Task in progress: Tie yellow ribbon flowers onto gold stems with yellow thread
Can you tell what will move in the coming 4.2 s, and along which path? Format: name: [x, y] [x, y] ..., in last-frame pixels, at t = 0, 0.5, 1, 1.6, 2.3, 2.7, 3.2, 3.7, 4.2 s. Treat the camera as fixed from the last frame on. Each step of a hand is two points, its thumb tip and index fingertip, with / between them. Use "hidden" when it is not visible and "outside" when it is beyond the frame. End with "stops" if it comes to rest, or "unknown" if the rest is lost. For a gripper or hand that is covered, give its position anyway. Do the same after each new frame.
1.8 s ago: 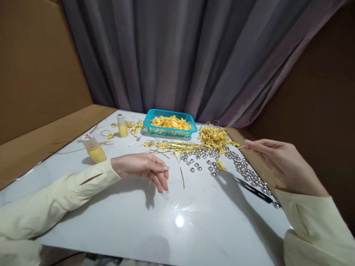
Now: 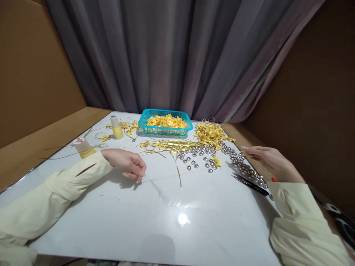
thin yellow thread: [194, 161] [184, 166] [184, 170] [188, 160] [152, 185] [182, 178] [191, 172] stops
left hand: [147, 177]/[137, 182] [141, 183]/[128, 187] [140, 189]/[126, 194] [145, 187]/[132, 189] [154, 184]/[150, 185] [196, 197]/[192, 186] [194, 177]/[189, 191] [192, 178]/[186, 191] [190, 171]/[186, 179]
right hand: [243, 151]/[244, 152] [227, 154]/[235, 159] [228, 156]/[237, 161] [233, 141]/[232, 147] [152, 189]/[155, 194] [179, 176]/[183, 181] [196, 159]/[197, 167] [194, 172]/[190, 170] [193, 171]/[193, 178]

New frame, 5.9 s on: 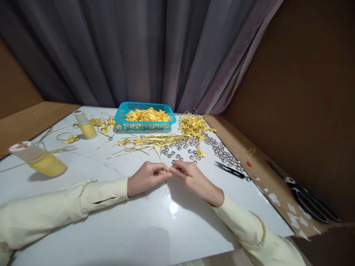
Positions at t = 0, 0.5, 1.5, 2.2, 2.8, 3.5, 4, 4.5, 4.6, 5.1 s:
right hand: [170, 168]/[177, 178] [175, 171]/[169, 174] [180, 172]/[173, 176] [175, 173]/[168, 176] [177, 171]/[174, 179] [179, 172]/[170, 176] [182, 174]/[174, 178] [179, 170]/[171, 174] [179, 170]/[170, 175] [184, 176]/[174, 179]

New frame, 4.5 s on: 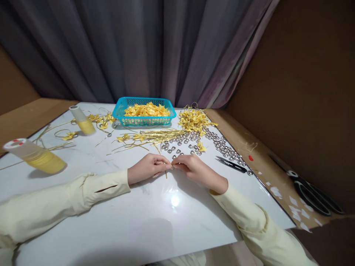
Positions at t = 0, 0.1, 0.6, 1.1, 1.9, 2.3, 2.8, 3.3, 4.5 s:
right hand: [180, 165]/[171, 170] [179, 165]/[171, 170] [185, 171]/[174, 174] [181, 171]/[174, 175] [177, 168]/[176, 170] [174, 168]/[173, 167] [176, 167]/[175, 166] stops

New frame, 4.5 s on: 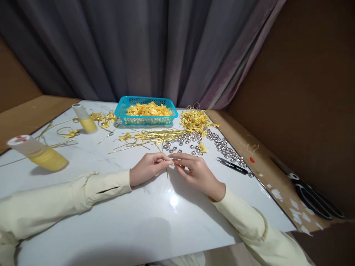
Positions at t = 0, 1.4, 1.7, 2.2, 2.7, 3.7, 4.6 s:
left hand: [173, 162]/[170, 167] [170, 165]/[175, 157] [170, 167]/[177, 155] [166, 167]/[173, 160] [171, 167]/[171, 165] [174, 164]/[173, 166] [174, 161]/[176, 165]
right hand: [177, 165]/[168, 167] [177, 163]/[167, 167] [177, 164]/[165, 166] [177, 164]/[167, 168] [178, 164]/[170, 166] [179, 164]/[175, 166] [178, 162]/[177, 163]

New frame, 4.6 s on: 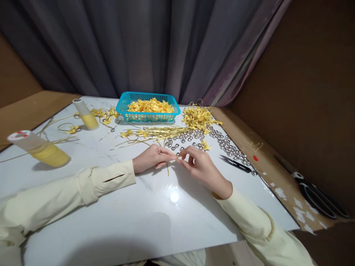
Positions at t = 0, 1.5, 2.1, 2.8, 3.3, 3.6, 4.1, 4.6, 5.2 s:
thin yellow thread: [177, 157] [177, 156] [177, 155] [176, 161] [180, 162] [180, 162] [182, 159] [177, 158] [165, 146]
left hand: [176, 159]/[178, 162] [175, 158]/[179, 158] [176, 157]/[179, 160] [176, 161]/[172, 171] [177, 161]/[174, 167] [176, 162]/[174, 167] [177, 163]/[175, 168] [175, 158]/[176, 162] [161, 125]/[158, 131]
right hand: [180, 160]/[180, 160] [184, 159]/[180, 159] [179, 161]/[178, 157] [182, 164]/[182, 167] [189, 166]/[191, 171] [189, 166]/[191, 172] [196, 165]/[193, 164] [178, 166]/[176, 159] [177, 159]/[177, 163]

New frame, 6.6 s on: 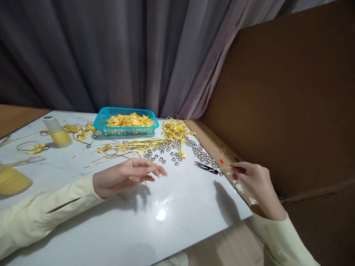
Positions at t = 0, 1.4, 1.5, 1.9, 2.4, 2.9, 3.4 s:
thin yellow thread: [223, 168] [239, 177] [239, 177] [240, 172] [223, 155] [221, 157] hidden
left hand: [156, 169]/[159, 174] [157, 184]/[164, 181] [157, 184]/[164, 181] [157, 183]/[164, 181] [157, 183]/[163, 181] [157, 183]/[162, 181] outside/[14, 239]
right hand: [234, 169]/[229, 171] [236, 166]/[239, 167] [235, 166]/[239, 167] [245, 170]/[239, 165] [223, 171]/[221, 170] [218, 161]/[222, 166] [147, 183]/[147, 192]

